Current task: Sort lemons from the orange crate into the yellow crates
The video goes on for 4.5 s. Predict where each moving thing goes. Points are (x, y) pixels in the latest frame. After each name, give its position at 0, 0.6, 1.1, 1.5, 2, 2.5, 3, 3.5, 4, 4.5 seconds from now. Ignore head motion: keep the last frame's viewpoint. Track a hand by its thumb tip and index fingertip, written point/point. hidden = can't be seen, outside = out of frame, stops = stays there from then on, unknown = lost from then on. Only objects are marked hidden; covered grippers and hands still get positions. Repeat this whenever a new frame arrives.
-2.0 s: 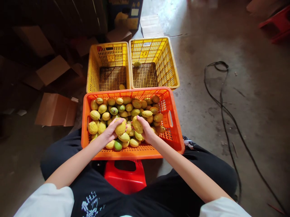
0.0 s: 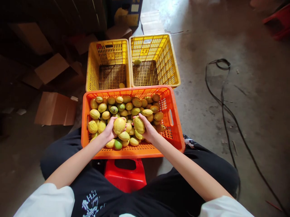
left hand: (117, 118)/(124, 116) (118, 114)/(122, 115) (116, 116)/(123, 114) (122, 114)/(120, 116) (117, 113)/(120, 113) (120, 113)/(119, 115) (122, 115)/(117, 114) (118, 114)/(121, 112) (119, 112)/(119, 113) (120, 113)/(116, 114)
right hand: (135, 112)/(134, 118) (136, 114)/(136, 119) (137, 111)/(135, 116) (138, 109)/(136, 115) (138, 111)/(136, 118) (138, 115)/(135, 114) (136, 115)/(140, 115) (136, 113)/(138, 116) (138, 114)/(135, 114) (138, 113)/(138, 115)

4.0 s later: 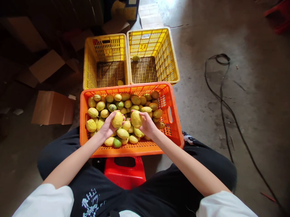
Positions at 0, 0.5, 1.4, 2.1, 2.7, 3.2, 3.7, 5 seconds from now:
left hand: (117, 111)/(117, 111) (118, 111)/(114, 112) (115, 112)/(117, 112) (114, 113)/(119, 110) (119, 114)/(116, 114) (115, 112)/(120, 111) (122, 115)/(119, 112) (120, 114)/(117, 115)

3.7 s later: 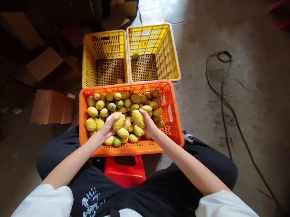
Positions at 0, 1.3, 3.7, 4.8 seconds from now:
left hand: (122, 114)/(119, 111) (120, 113)/(117, 114) (121, 112)/(120, 112) (116, 109)/(119, 112)

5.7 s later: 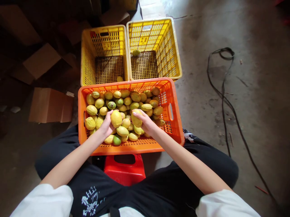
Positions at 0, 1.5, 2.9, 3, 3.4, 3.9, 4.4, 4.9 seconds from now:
left hand: (114, 108)/(118, 109) (118, 110)/(120, 111) (125, 115)/(120, 113) (127, 116)/(121, 114) (122, 112)/(119, 112) (124, 115)/(121, 112) (119, 111)/(120, 110) (120, 112)/(120, 113)
right hand: (131, 112)/(133, 112) (135, 109)/(134, 113) (134, 110)/(133, 111) (134, 110)/(132, 110) (131, 112)/(135, 113) (133, 108)/(131, 113) (134, 109)/(132, 111) (136, 106)/(134, 112)

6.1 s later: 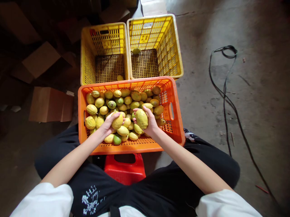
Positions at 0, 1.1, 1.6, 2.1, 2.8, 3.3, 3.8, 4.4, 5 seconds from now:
yellow lemon: (117, 121) (117, 121) (116, 119) (116, 120) (116, 125) (115, 120) (114, 116) (102, 78) (103, 61)
bumpy greenish-yellow lemon: (141, 119) (142, 117) (140, 118) (139, 117) (144, 88) (141, 72) (138, 55) stops
left hand: (121, 112)/(118, 113) (121, 113)/(116, 113) (115, 108)/(119, 108) (114, 110)/(120, 109) (116, 117)/(119, 117) unknown
right hand: (139, 103)/(135, 110) (141, 103)/(137, 108) (138, 102)/(136, 110) (138, 107)/(133, 109) (147, 84)/(146, 82) (149, 77)/(150, 78) (141, 130)/(140, 129) (143, 123)/(141, 123) (147, 120)/(146, 120)

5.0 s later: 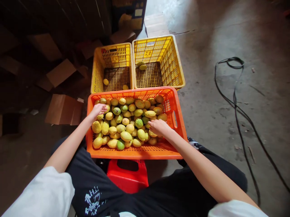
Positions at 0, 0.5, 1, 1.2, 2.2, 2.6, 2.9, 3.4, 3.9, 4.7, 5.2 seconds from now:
wrinkled yellow lemon: (121, 128) (121, 128) (121, 128) (120, 129) (123, 127) (119, 123) (120, 124) (121, 125) (121, 126) (126, 127) (127, 126)
large green-yellow lemon: (126, 136) (126, 136) (126, 136) (125, 134) (140, 126) (145, 123) (146, 123) (144, 125) (144, 124) (140, 123) (141, 123)
left hand: (104, 106)/(105, 104) (119, 130)/(117, 130) (112, 135)/(118, 130) (117, 135)/(119, 129) (128, 120)/(125, 121) (119, 115)/(121, 115) (119, 116)/(123, 116) (123, 116)/(124, 117) (123, 118)/(123, 120) (129, 122)/(125, 120) (127, 120)/(131, 119)
right hand: (150, 127)/(149, 127) (127, 140)/(126, 133) (127, 142)/(123, 133) (127, 140)/(124, 130) (139, 118)/(140, 120) (145, 114)/(144, 118) (146, 114)/(144, 117) (143, 114)/(142, 119) (143, 113)/(142, 118) (139, 116)/(141, 119) (142, 117)/(139, 118)

